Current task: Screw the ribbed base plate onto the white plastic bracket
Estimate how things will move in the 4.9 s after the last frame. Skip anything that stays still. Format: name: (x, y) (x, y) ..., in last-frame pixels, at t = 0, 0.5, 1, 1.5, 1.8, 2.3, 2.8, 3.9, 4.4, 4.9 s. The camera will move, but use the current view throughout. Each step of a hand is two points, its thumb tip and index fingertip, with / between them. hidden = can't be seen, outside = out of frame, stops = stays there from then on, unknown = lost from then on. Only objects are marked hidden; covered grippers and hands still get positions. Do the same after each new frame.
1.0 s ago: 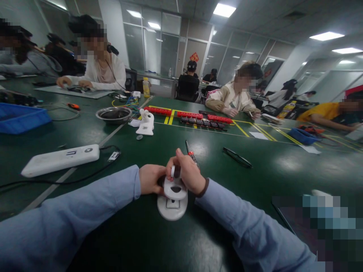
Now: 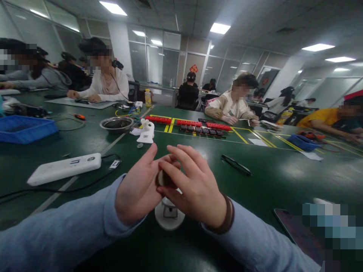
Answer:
white plastic bracket with ribbed base: (170, 214) (172, 203) (173, 185) (177, 190) (172, 192) (171, 192) (172, 195) stops
white forked hinge piece: (174, 181) (174, 181) (174, 173) (174, 163) (172, 161) (172, 160) hidden hidden hidden hidden
red and black screwdriver: (186, 161) (186, 161) (186, 161) (186, 161) (186, 161) (186, 161) (186, 161) (211, 137) (232, 133) (239, 153)
round metal washer: (163, 178) (196, 156) (181, 173) (177, 180) (171, 177) (173, 174) hidden hidden hidden hidden
left hand: (162, 138)/(192, 160) (169, 201)/(168, 184) (172, 173)/(166, 188) (173, 184)/(166, 190) (167, 181)/(161, 187) (166, 178)/(161, 186) unknown
right hand: (160, 184)/(161, 162) (194, 157)/(184, 157) (184, 175)/(183, 181) (180, 183)/(180, 186) (175, 180)/(178, 179) (181, 179)/(177, 174) (180, 175)/(179, 168) (215, 140)/(206, 132) (250, 118)/(232, 131) (253, 134)/(237, 148)

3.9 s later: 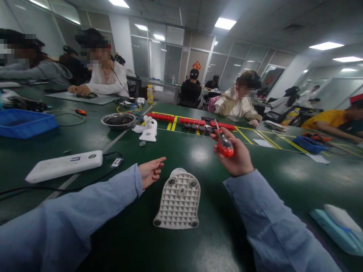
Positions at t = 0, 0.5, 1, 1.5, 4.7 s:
red and black screwdriver: (221, 138) (249, 135) (264, 160) (249, 162) hidden
left hand: (160, 164)/(164, 159) (166, 167)/(168, 148) (174, 183)/(166, 145) (175, 185)/(167, 143) (164, 190)/(176, 178)
right hand: (223, 140)/(212, 131) (269, 119)/(246, 132) (281, 138)/(260, 152) (258, 141)/(245, 154) unknown

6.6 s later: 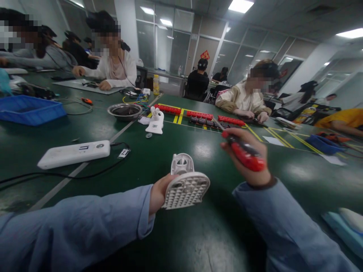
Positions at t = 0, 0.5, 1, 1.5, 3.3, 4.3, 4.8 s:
white plastic bracket with ribbed base: (185, 184) (189, 196) (188, 209) (187, 201) (200, 197) (187, 204) (185, 209)
white forked hinge piece: hidden (186, 158) (189, 181) hidden hidden (207, 159) (191, 183)
red and black screwdriver: (235, 144) (195, 169) (204, 162) stops
left hand: (183, 172)/(192, 176) (184, 184)/(192, 173) (185, 200)/(193, 189) (179, 202)/(187, 162) unknown
right hand: (225, 152)/(224, 141) (197, 166)/(188, 161) (179, 162)/(180, 182) (203, 153)/(206, 160) (203, 156)/(199, 156) (197, 160)/(199, 156) (182, 190)/(187, 181)

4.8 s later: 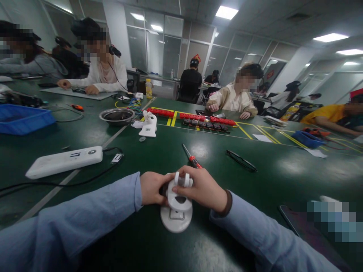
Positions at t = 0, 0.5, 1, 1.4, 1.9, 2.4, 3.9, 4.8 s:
white plastic bracket with ribbed base: (177, 207) (177, 208) (178, 209) (182, 205) (182, 205) (177, 205) (175, 185) (180, 193)
white forked hinge piece: (182, 181) (183, 182) (184, 182) (186, 183) (184, 182) (182, 181) (177, 156) hidden
round metal washer: hidden hidden hidden (143, 161) (174, 175) (206, 161) (175, 177) hidden
right hand: (174, 189)/(179, 180) (173, 181)/(171, 193) (176, 172)/(180, 195) (194, 160)/(189, 166) (173, 183)/(171, 167) (200, 164)/(205, 166) (180, 177)/(182, 178) (184, 176)/(181, 165)

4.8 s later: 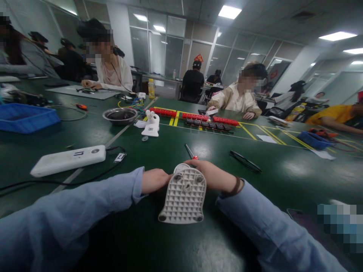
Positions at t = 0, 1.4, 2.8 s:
red and black screwdriver: (193, 156) (268, 157) (262, 156)
left hand: (176, 174)/(169, 187) (183, 179)/(189, 166) (182, 177)/(187, 167)
right hand: (187, 176)/(185, 165) (297, 139)/(272, 146) (296, 140)/(265, 145)

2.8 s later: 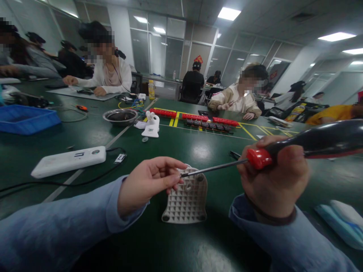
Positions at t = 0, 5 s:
white plastic bracket with ribbed base: (186, 197) (179, 209)
red and black screwdriver: (260, 158) (190, 167)
left hand: (182, 178)/(186, 169) (182, 180)/(187, 181)
right hand: (292, 142)/(263, 146) (195, 165)/(187, 158)

